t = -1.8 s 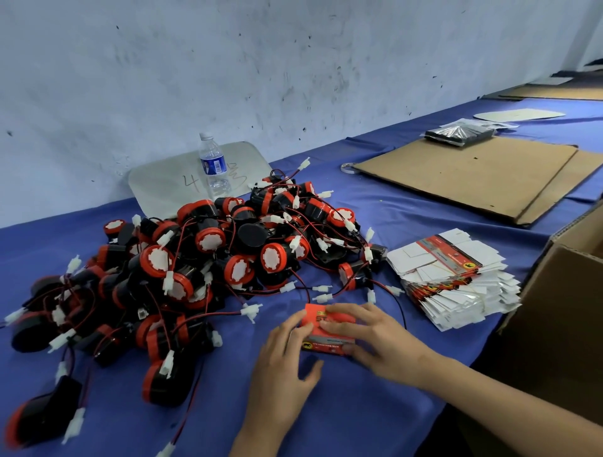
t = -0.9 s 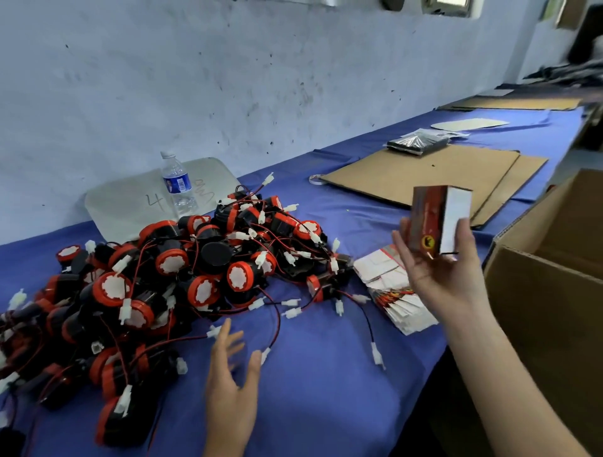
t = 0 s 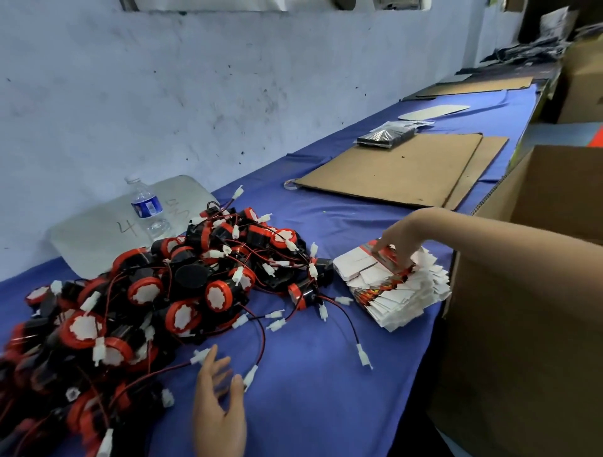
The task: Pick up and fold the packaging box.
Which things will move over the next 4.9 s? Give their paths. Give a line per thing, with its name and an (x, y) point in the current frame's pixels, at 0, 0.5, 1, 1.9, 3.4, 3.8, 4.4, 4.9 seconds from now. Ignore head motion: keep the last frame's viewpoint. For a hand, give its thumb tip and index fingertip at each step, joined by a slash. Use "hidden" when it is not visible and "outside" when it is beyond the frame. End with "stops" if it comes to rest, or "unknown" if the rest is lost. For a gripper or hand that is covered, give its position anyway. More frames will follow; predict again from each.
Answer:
red and white packaging box: (374, 261) (371, 264) (368, 267) (249, 307) hidden hidden hidden (248, 355)
left hand: (239, 371)/(220, 342) (240, 376)/(223, 344) (242, 375)/(223, 343) (271, 374)/(209, 340) unknown

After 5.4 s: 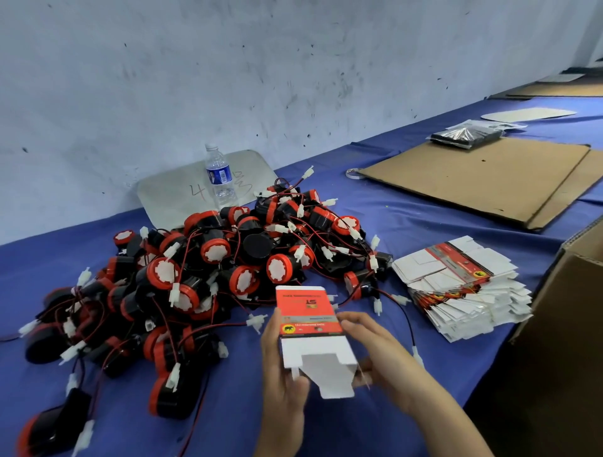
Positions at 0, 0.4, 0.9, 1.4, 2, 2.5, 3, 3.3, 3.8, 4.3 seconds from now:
red and white packaging box: (314, 339) (297, 338) (300, 336) (282, 327) (295, 344) (294, 349) (287, 357) (302, 340) (301, 343) (305, 356)
left hand: (312, 357)/(277, 307) (298, 355)/(289, 314) (238, 333)/(254, 310) (292, 343)/(238, 304) (291, 344)/(274, 314) (291, 344)/(276, 317) (277, 346)/(274, 318) (294, 344)/(276, 308) (296, 352)/(292, 326) (297, 355)/(273, 317)
right hand: (339, 323)/(328, 318) (318, 363)/(324, 299) (311, 343)/(297, 319) (320, 324)/(303, 287) (308, 319)/(300, 284) (310, 333)/(297, 298) (298, 336)/(281, 325) (322, 318)/(304, 309) (312, 324)/(296, 329) (303, 340)/(287, 317)

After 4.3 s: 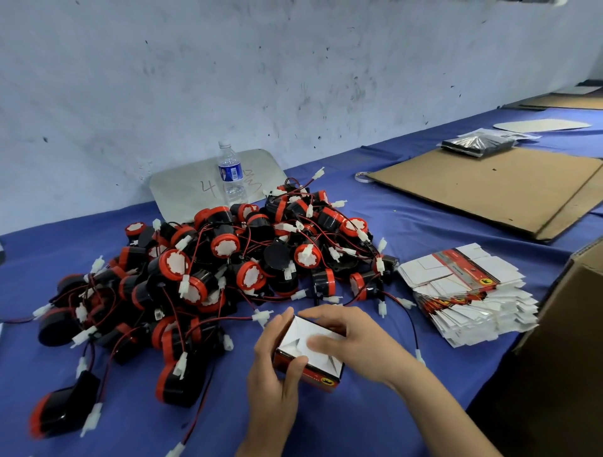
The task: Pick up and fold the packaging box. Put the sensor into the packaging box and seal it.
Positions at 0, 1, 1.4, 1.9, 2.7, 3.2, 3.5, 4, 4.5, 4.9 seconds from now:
red and white packaging box: (310, 351) (303, 324) (291, 328) (307, 333) (328, 350) (330, 351) (326, 346) stops
red and black wired sensor: (323, 283) (323, 283) (323, 283) (320, 274) (309, 316) (307, 329) (306, 337) stops
left hand: (302, 350)/(280, 311) (299, 330)/(271, 307) (286, 337)/(275, 308) (304, 348)/(289, 308) (330, 367)/(300, 329) (329, 365)/(318, 337) (329, 363)/(315, 333) (326, 363)/(306, 320) (332, 365)/(309, 322) (332, 365)/(306, 319)
right hand: (308, 337)/(294, 313) (328, 305)/(319, 287) (342, 292)/(334, 279) (311, 282)/(323, 268) (322, 334)/(324, 312) (322, 336)/(321, 344) (347, 304)/(334, 299) (308, 319)/(307, 322) (317, 316)/(306, 311) (308, 299)/(299, 295)

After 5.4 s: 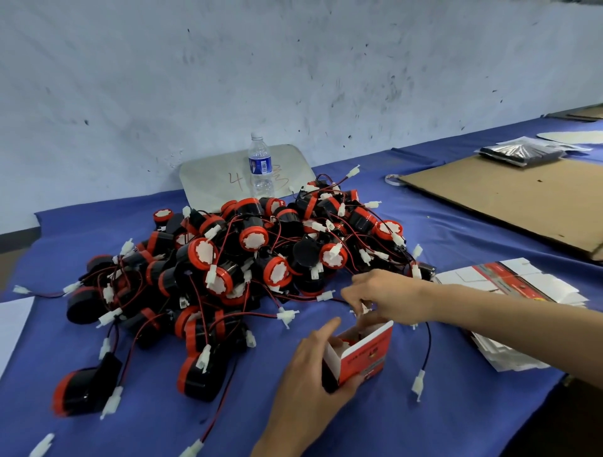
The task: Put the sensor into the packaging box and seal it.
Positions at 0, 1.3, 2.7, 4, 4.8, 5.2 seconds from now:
red and white packaging box: (359, 353) (366, 361) (357, 373) (359, 377) (354, 382) (355, 384)
left hand: (366, 378)/(342, 325) (366, 364)/(364, 332) (336, 346)/(353, 349) (333, 350)/(343, 346) (345, 359)/(345, 355) (340, 359)/(350, 341)
right hand: (355, 321)/(363, 310) (388, 314)/(358, 338) (352, 334)/(357, 347) (377, 333)/(372, 327) (367, 339)/(360, 336) (364, 341)/(351, 339)

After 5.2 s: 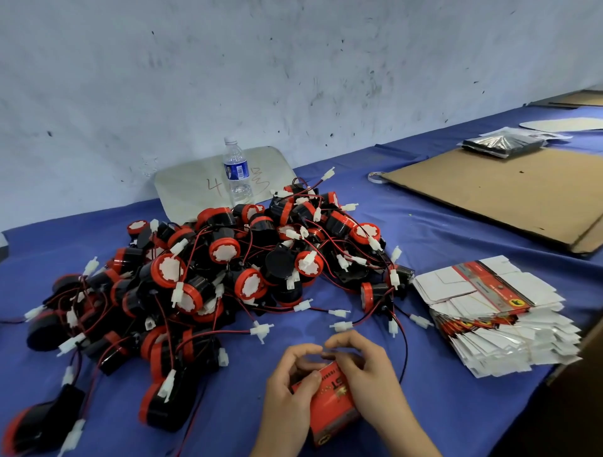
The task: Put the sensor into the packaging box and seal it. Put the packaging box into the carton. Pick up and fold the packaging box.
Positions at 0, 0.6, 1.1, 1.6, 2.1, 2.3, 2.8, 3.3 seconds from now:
red and white packaging box: (330, 401) (327, 390) (334, 391) (565, 269) hidden hidden hidden hidden
red and white packaging box: (485, 287) (485, 287) (485, 287) (485, 287) (485, 287) (485, 287) (486, 291) (536, 234)
left hand: (315, 375)/(324, 356) (344, 393)/(319, 347) (345, 397)/(309, 334) (321, 388)/(317, 340) (345, 388)/(330, 345) (331, 391)/(321, 338) (342, 372)/(325, 340) (338, 386)/(327, 341)
right hand: (339, 354)/(324, 353) (331, 372)/(339, 339) (342, 388)/(346, 352) outside/(518, 256) (576, 253)/(570, 246) (498, 300)/(495, 272) (520, 309)/(495, 289) (548, 219)/(539, 213)

